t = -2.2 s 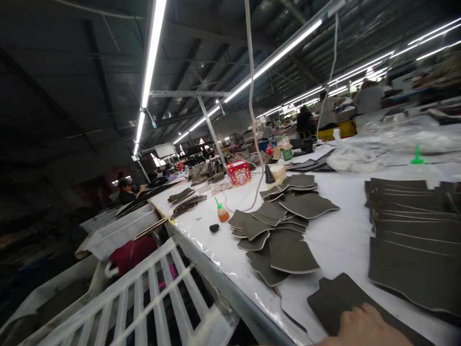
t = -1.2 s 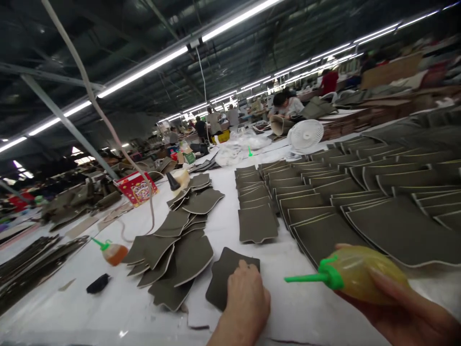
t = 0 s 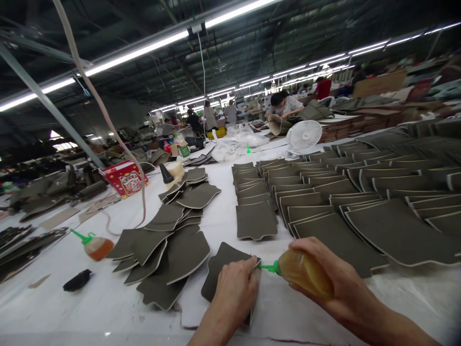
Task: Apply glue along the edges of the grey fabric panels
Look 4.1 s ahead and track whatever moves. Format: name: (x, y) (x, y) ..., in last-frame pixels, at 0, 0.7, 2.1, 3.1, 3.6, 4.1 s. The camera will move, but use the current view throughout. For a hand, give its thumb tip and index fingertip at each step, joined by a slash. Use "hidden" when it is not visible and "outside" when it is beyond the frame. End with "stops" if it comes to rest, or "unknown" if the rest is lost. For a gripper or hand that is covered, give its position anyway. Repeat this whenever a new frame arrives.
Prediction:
large amber glue bottle with green nozzle: (303, 273) (309, 269) (306, 284) (313, 305) (312, 290) (312, 272)
right hand: (297, 274)/(291, 250) (298, 270)/(299, 244) (296, 284)/(295, 256) (305, 308)/(301, 273) (303, 297)/(304, 266) (304, 278)/(306, 251)

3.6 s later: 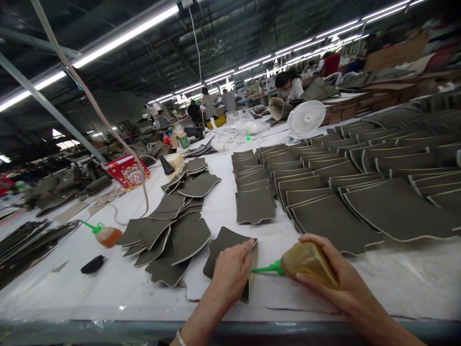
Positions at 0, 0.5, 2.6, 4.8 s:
large amber glue bottle with green nozzle: (306, 265) (306, 250) hidden hidden
stack of grey fabric panels: (230, 259) (231, 259) (241, 216) (257, 215)
stack of grey fabric panels: (189, 237) (189, 237) (189, 237) (208, 263)
left hand: (247, 252)/(256, 241) (248, 252)/(258, 242) (234, 229)/(227, 232) (227, 278)/(219, 264)
right hand: (297, 272)/(299, 245) (299, 255)/(301, 231) unknown

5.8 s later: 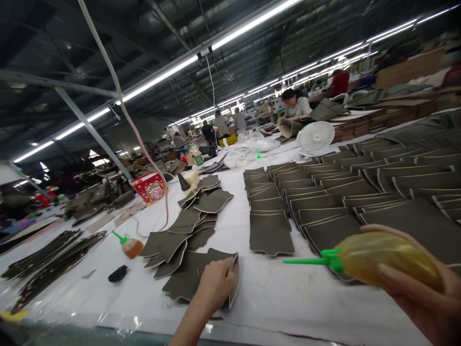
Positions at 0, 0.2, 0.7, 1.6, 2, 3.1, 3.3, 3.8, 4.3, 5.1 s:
large amber glue bottle with green nozzle: (382, 260) (305, 262) (267, 264) (275, 265) (277, 265) (279, 279) (277, 286) (277, 273) (274, 286) (279, 263)
left hand: (227, 273)/(237, 271) (231, 278)/(242, 263) (232, 280)/(243, 261) (233, 280)/(246, 264) (233, 279)/(246, 265) (232, 278)/(241, 264) (232, 278)/(240, 263) (232, 277)/(241, 265) (233, 278)/(241, 264) (233, 277)/(243, 262)
right hand: (376, 255)/(366, 230) (299, 267)/(302, 237) (265, 269)/(257, 248) (269, 268)/(268, 245) (271, 267)/(271, 245) (271, 286)/(274, 261) (270, 290)/(273, 264) (270, 278)/(275, 256) (268, 285)/(268, 261) (270, 264)/(273, 243)

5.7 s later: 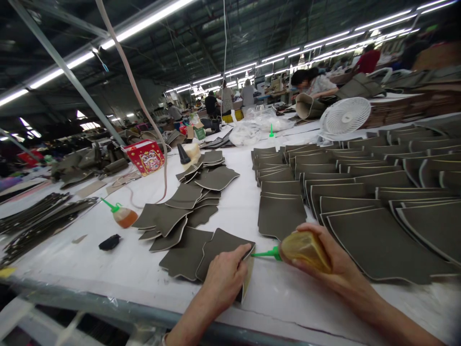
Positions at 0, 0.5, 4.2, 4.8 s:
large amber glue bottle with green nozzle: (303, 252) (304, 277) hidden hidden
stack of grey fabric panels: (225, 261) (225, 260) (284, 223) (284, 223)
stack of grey fabric panels: (184, 254) (184, 254) (226, 281) (226, 267)
left hand: (241, 261)/(253, 247) (241, 261)/(253, 246) (252, 290)/(233, 265) (251, 274)/(242, 254)
right hand: (296, 256)/(299, 232) (296, 274)/(297, 247) unknown

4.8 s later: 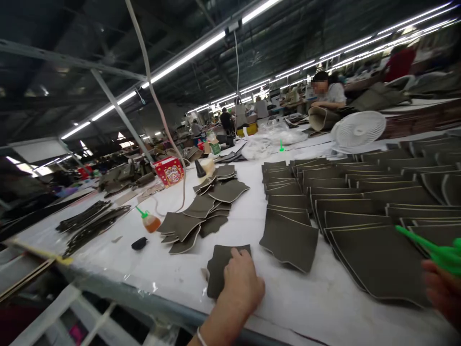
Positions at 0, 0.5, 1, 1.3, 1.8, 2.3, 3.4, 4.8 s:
large amber glue bottle with green nozzle: hidden (361, 273) (281, 260) (281, 262) (284, 259) (288, 264) (288, 281) (289, 271)
left hand: (251, 281)/(245, 262) (237, 273)/(247, 255) (235, 273)/(248, 256) (237, 272)/(249, 258) stops

